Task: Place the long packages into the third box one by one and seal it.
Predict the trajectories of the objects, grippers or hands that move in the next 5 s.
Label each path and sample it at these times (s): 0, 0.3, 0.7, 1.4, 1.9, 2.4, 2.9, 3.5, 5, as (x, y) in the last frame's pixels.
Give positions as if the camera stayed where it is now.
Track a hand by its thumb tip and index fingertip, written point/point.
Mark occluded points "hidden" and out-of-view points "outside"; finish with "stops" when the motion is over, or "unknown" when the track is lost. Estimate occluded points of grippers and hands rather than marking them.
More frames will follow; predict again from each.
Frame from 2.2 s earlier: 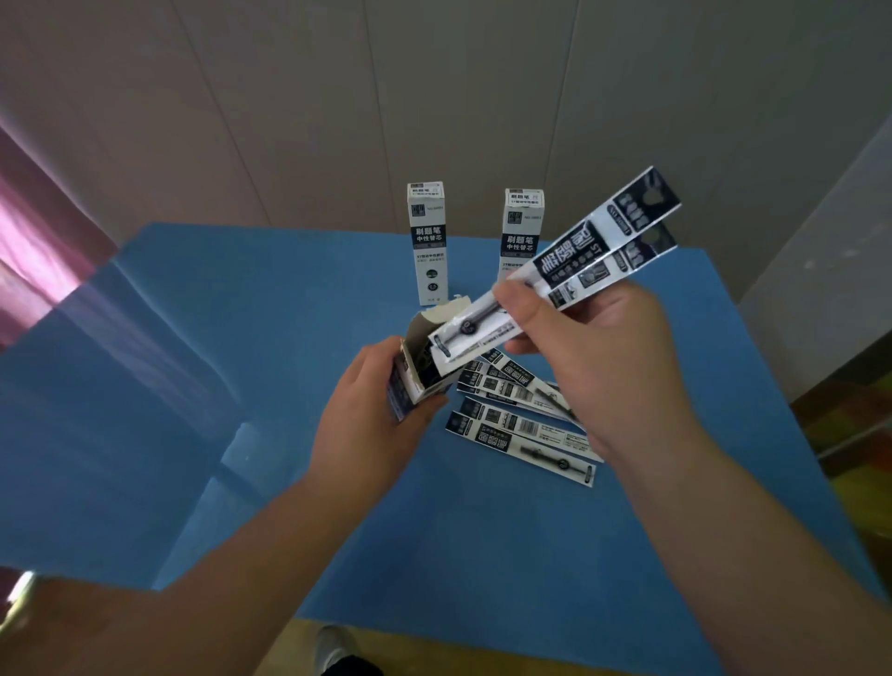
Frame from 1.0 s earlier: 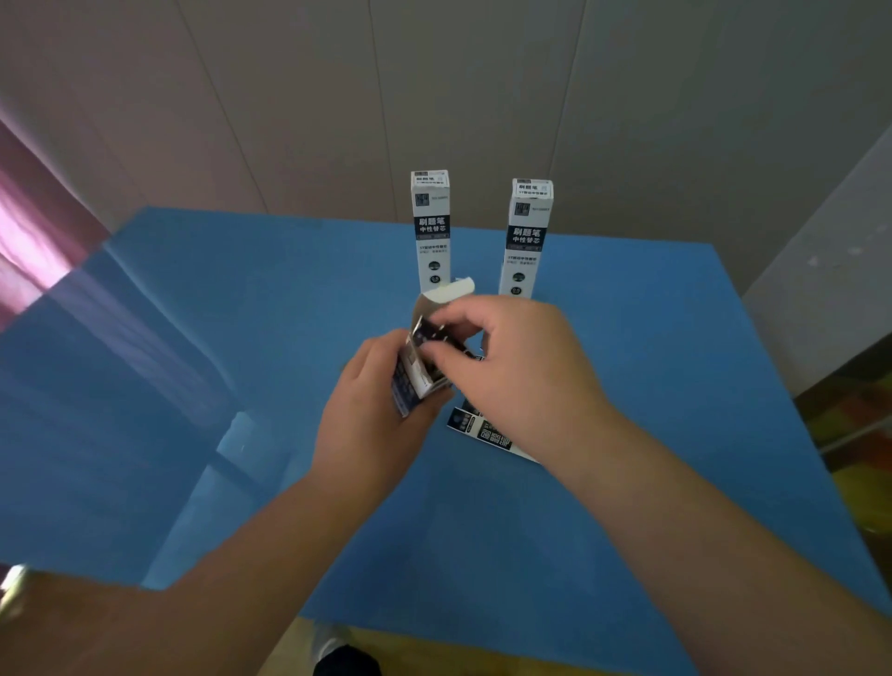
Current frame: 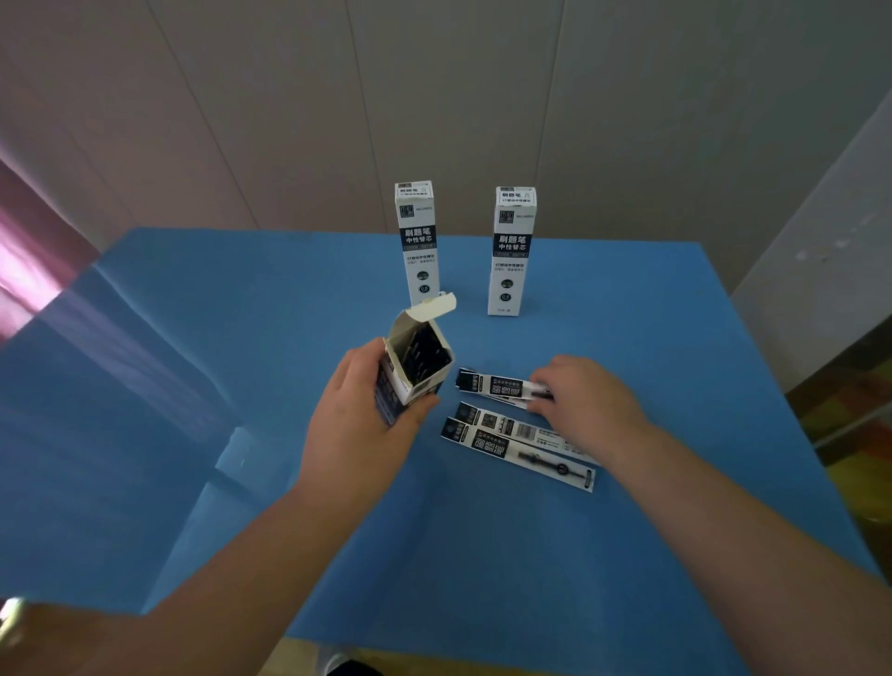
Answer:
white and black pen refill box: (411, 368) (413, 366) (413, 369) (415, 372) (418, 386) (410, 390) (408, 388) (415, 383) (418, 371)
pair of long refill packages: (527, 390) (527, 391) (534, 390) (585, 338) (532, 300) (441, 329) (427, 369) (433, 371) hidden
pair of long refill packages: (523, 412) (523, 412) (523, 412) (523, 412) (523, 412) hidden hidden hidden (559, 375)
left hand: (429, 399)/(404, 351) (431, 398)/(404, 349) (432, 399)/(403, 348) (433, 399)/(406, 352) (445, 408)/(417, 363) (439, 404)/(408, 359) (437, 411)/(415, 362) (442, 402)/(415, 360) (434, 399)/(408, 351)
right hand: (528, 402)/(549, 407) (535, 405)/(547, 407) (519, 401)/(553, 408) (513, 354)/(526, 364) (458, 306)/(473, 326) (404, 331)/(427, 362) (402, 359)/(426, 355) (432, 373)/(424, 373) (555, 400)/(560, 412)

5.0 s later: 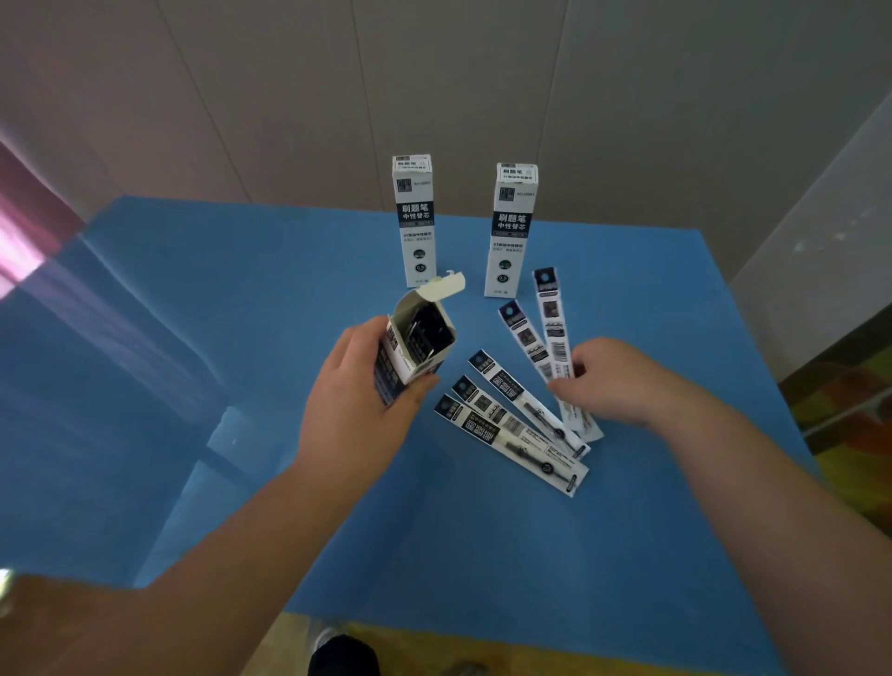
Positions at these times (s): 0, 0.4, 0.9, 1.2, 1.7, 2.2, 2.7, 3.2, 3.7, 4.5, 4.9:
white and black pen refill box: (413, 348) (414, 349) (410, 361) (409, 368) (414, 361) (418, 359) (420, 351) stops
pair of long refill packages: (555, 357) (603, 277) (561, 239) (469, 279) (455, 311) (445, 326) hidden hidden hidden hidden hidden
bunch of three long refill packages: (519, 429) (519, 429) (519, 429) (519, 429) (519, 429) (519, 429) (519, 429) (506, 430) (524, 436) (517, 442) (517, 451)
left hand: (427, 377)/(402, 327) (429, 379)/(404, 327) (434, 383)/(408, 335) (435, 387)/(409, 338) (437, 382)/(412, 336) (443, 383)/(417, 339) (437, 379)/(410, 329) (435, 377)/(410, 330) (436, 378)/(414, 331) (432, 379)/(405, 330) (430, 380)/(405, 332)
right hand: (550, 382)/(554, 394) (532, 307)/(532, 309) (474, 294)/(477, 316) (411, 328)/(426, 318) (428, 321)/(443, 323) (427, 335)/(441, 322) (467, 304)/(481, 288) (488, 452)/(525, 423) (515, 438)/(549, 432) (512, 446)/(539, 431) (518, 451)/(536, 442)

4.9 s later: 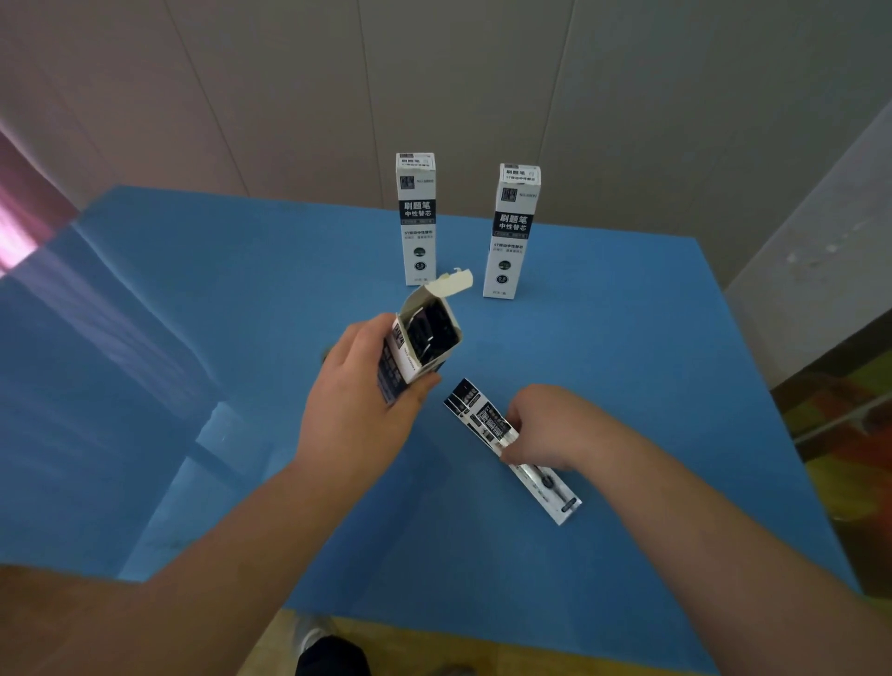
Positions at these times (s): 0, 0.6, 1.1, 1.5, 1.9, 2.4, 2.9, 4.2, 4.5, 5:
white and black pen refill box: (417, 347) (412, 347) (415, 349) (413, 359) (412, 365) (416, 365) (428, 371) (451, 381) stops
bunch of three long refill packages: (513, 450) (547, 394) (568, 314) (557, 255) (471, 305) (444, 331) hidden hidden hidden hidden
left hand: (429, 376)/(405, 327) (425, 377)/(401, 328) (428, 383)/(408, 331) (435, 383)/(413, 332) (439, 384)/(417, 335) (440, 383)/(419, 336) (450, 389)/(428, 343) (448, 373)/(459, 326) (429, 348)/(437, 319) (438, 355)/(449, 345)
right hand: (514, 451)/(532, 442) (528, 399)/(525, 391) (534, 317)/(531, 320) (507, 277)/(526, 305) (431, 333)/(437, 323) (427, 331)/(423, 344) (447, 355)/(443, 353) (472, 359)/(465, 338) (480, 333)/(472, 340) (467, 356)/(463, 343)

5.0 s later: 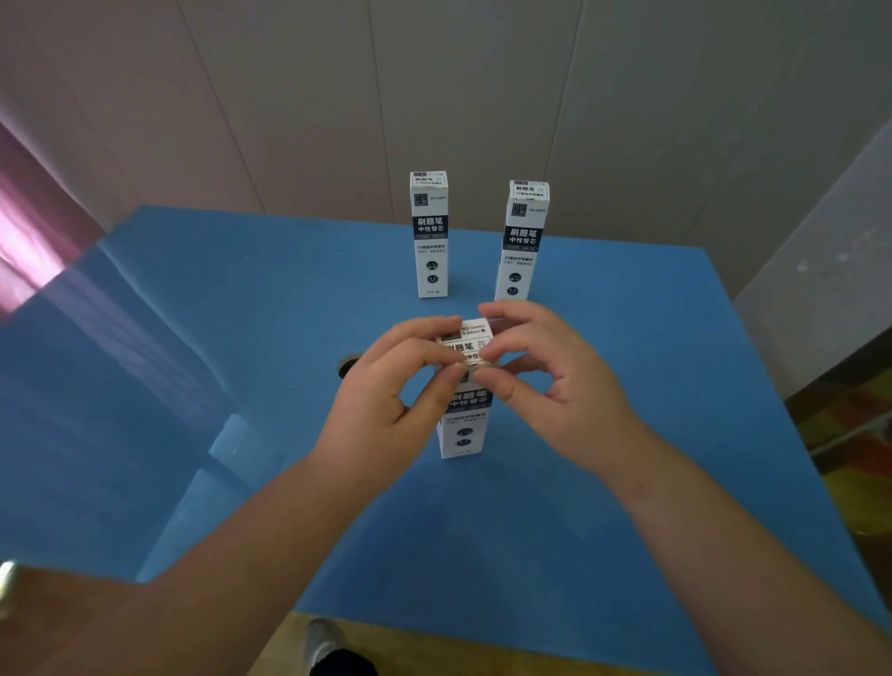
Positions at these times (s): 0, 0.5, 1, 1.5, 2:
white and black pen refill box: (466, 390) (478, 381) (593, 306) (638, 260) (639, 265)
left hand: (453, 364)/(464, 355) (472, 426)/(490, 384) (577, 348)/(579, 311) (619, 302)/(617, 272) (620, 321)/(595, 283)
right hand: (481, 365)/(478, 353) (482, 422)/(483, 373) (583, 350)/(583, 312) (630, 302)/(627, 271) (624, 324)/(644, 291)

